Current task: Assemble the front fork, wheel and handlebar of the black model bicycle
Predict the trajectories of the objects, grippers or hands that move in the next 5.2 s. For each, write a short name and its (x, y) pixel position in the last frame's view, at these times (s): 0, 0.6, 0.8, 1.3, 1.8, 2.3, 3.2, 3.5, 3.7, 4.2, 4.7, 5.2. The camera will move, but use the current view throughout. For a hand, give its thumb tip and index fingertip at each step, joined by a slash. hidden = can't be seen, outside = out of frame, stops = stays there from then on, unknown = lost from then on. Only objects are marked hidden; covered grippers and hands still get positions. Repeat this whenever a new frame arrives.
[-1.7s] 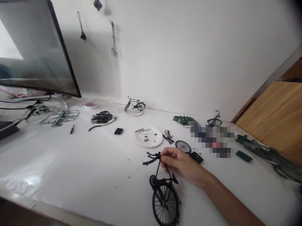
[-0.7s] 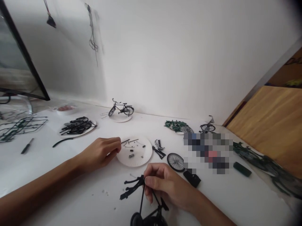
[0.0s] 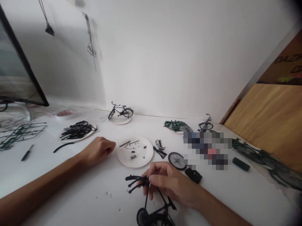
black model bicycle frame with rear wheel: (155, 210) (154, 203) (153, 197) (152, 202) (156, 202) (161, 204) (157, 201) (156, 199) (157, 199) (163, 209) outside outside
thin black rod: (125, 144) (125, 144) (125, 144) (125, 144) (125, 144) (125, 144) (127, 148) (128, 149) (131, 164) (140, 197) stops
left hand: (103, 151)/(105, 153) (106, 153)/(107, 156) (121, 161)/(125, 158) (134, 181)/(138, 178) (126, 162)/(128, 159) (119, 146)/(121, 146) (119, 144)/(122, 144) (121, 149)/(127, 148) (127, 164)/(132, 164) (122, 162)/(125, 163) (132, 161)/(137, 161) (179, 168)/(183, 162)
right hand: (149, 180)/(149, 181) (148, 173)/(150, 177) (148, 168)/(150, 172) (146, 171)/(147, 173) (144, 174)/(144, 178) (147, 176)/(147, 177) (147, 174)/(143, 172) (147, 169)/(143, 169) (152, 159)/(143, 168) (146, 182)/(148, 182) outside outside

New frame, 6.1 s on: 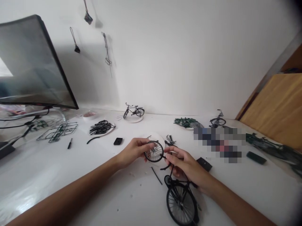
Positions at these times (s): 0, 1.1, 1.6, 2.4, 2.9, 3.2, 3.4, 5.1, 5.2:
black model bicycle frame with rear wheel: (178, 181) (178, 185) (179, 186) (178, 183) (178, 182) (179, 184) (179, 184) (169, 180) (171, 177)
spoked model bicycle wheel: (154, 151) (160, 161) (161, 161) (159, 158) (159, 158) (160, 159) (160, 160) (156, 156) (156, 154)
small model handlebar: hidden hidden hidden hidden hidden hidden hidden (177, 140) (185, 143)
left hand: (157, 145)/(158, 151) (163, 152)/(165, 159) (162, 152)/(159, 161) (163, 155)/(157, 165) (163, 155)/(156, 165) (164, 156)/(160, 165) (164, 156)/(162, 165) (160, 155)/(154, 163) (158, 150)/(152, 159)
right hand: (166, 154)/(164, 154) (164, 159)/(166, 163) (164, 160)/(166, 164) (171, 149)/(165, 157) (172, 147)/(166, 158) (171, 146)/(163, 151) (169, 148)/(163, 153) (176, 136)/(172, 136) (184, 137)/(182, 138)

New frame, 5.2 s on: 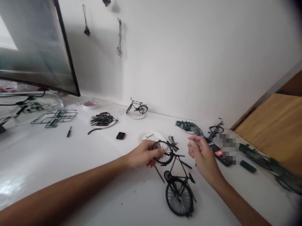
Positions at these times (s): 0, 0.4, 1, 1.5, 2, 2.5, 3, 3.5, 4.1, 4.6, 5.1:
black model bicycle frame with rear wheel: (177, 176) (174, 172) (174, 171) (176, 172) (177, 175) (178, 176) (182, 177) (179, 170) (179, 179) (183, 183) (185, 184)
spoked model bicycle wheel: (162, 153) (160, 149) (160, 150) (160, 151) (162, 152) (161, 153) (164, 153) (163, 150) (166, 153) (166, 158) (166, 159)
small model handlebar: (190, 145) (187, 150) (181, 150) (184, 153) (186, 152) (186, 152) (188, 152) (181, 146) (183, 156) (182, 157) (183, 158)
left hand: (165, 149)/(158, 157) (163, 147)/(157, 154) (164, 146)/(157, 153) (164, 147)/(155, 154) (164, 148)/(157, 154) (164, 149)/(159, 155) (166, 147)/(162, 158) (166, 146)/(162, 154) (166, 146)/(162, 159) (168, 151)/(161, 162) (168, 152)/(161, 164)
right hand: (190, 139)/(187, 140) (186, 150)/(182, 149) (183, 151)/(175, 144) (183, 153)/(176, 147) (188, 151)/(181, 149) (187, 152)/(180, 148) (188, 150)/(179, 144) (183, 148)/(180, 149) (173, 156)/(175, 160) (172, 156)/(172, 162) (173, 157)/(172, 164)

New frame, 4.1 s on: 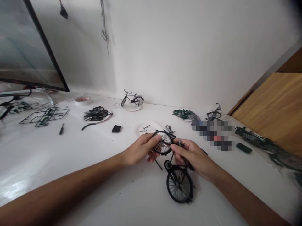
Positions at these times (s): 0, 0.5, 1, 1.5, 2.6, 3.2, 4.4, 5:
black model bicycle frame with rear wheel: (176, 166) (181, 170) (183, 171) (185, 173) (191, 175) (188, 175) (188, 176) (190, 177)
spoked model bicycle wheel: (162, 143) (163, 147) (164, 148) (164, 151) (169, 150) (168, 151) stops
small model handlebar: (180, 143) (180, 145) (180, 146) (181, 148) (186, 148) stops
left hand: (162, 135)/(159, 148) (165, 139)/(159, 152) (165, 141)/(158, 154) (168, 147)/(162, 155) (138, 122)/(135, 126) (168, 149)/(163, 157) (167, 150)/(163, 158) (166, 151)/(164, 159)
right hand: (170, 144)/(173, 148) (168, 144)/(170, 151) (170, 145)/(170, 152) (170, 149)/(169, 154) (173, 149)/(173, 155) (171, 153)/(168, 154) (170, 153)/(169, 156) (172, 152)/(170, 157)

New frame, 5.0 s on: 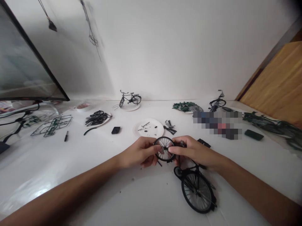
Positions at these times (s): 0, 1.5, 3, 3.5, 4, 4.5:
black model bicycle frame with rear wheel: (189, 171) (183, 167) (179, 159) stops
spoked model bicycle wheel: (165, 149) (163, 144) (165, 137) stops
small model handlebar: (183, 144) (181, 141) (183, 138) stops
left hand: (163, 148)/(161, 155) (142, 130)/(145, 129) (163, 149)/(164, 149) stops
right hand: (168, 148)/(169, 152) (165, 143)/(167, 148) (167, 138)/(166, 141) stops

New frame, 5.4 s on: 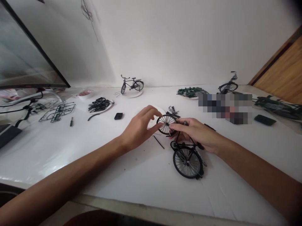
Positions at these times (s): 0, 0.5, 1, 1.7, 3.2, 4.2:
left hand: (163, 124)/(162, 118) (166, 125)/(164, 118) (165, 123)/(164, 118) (144, 114)/(147, 113) (168, 121)/(171, 121) (170, 124)/(172, 122)

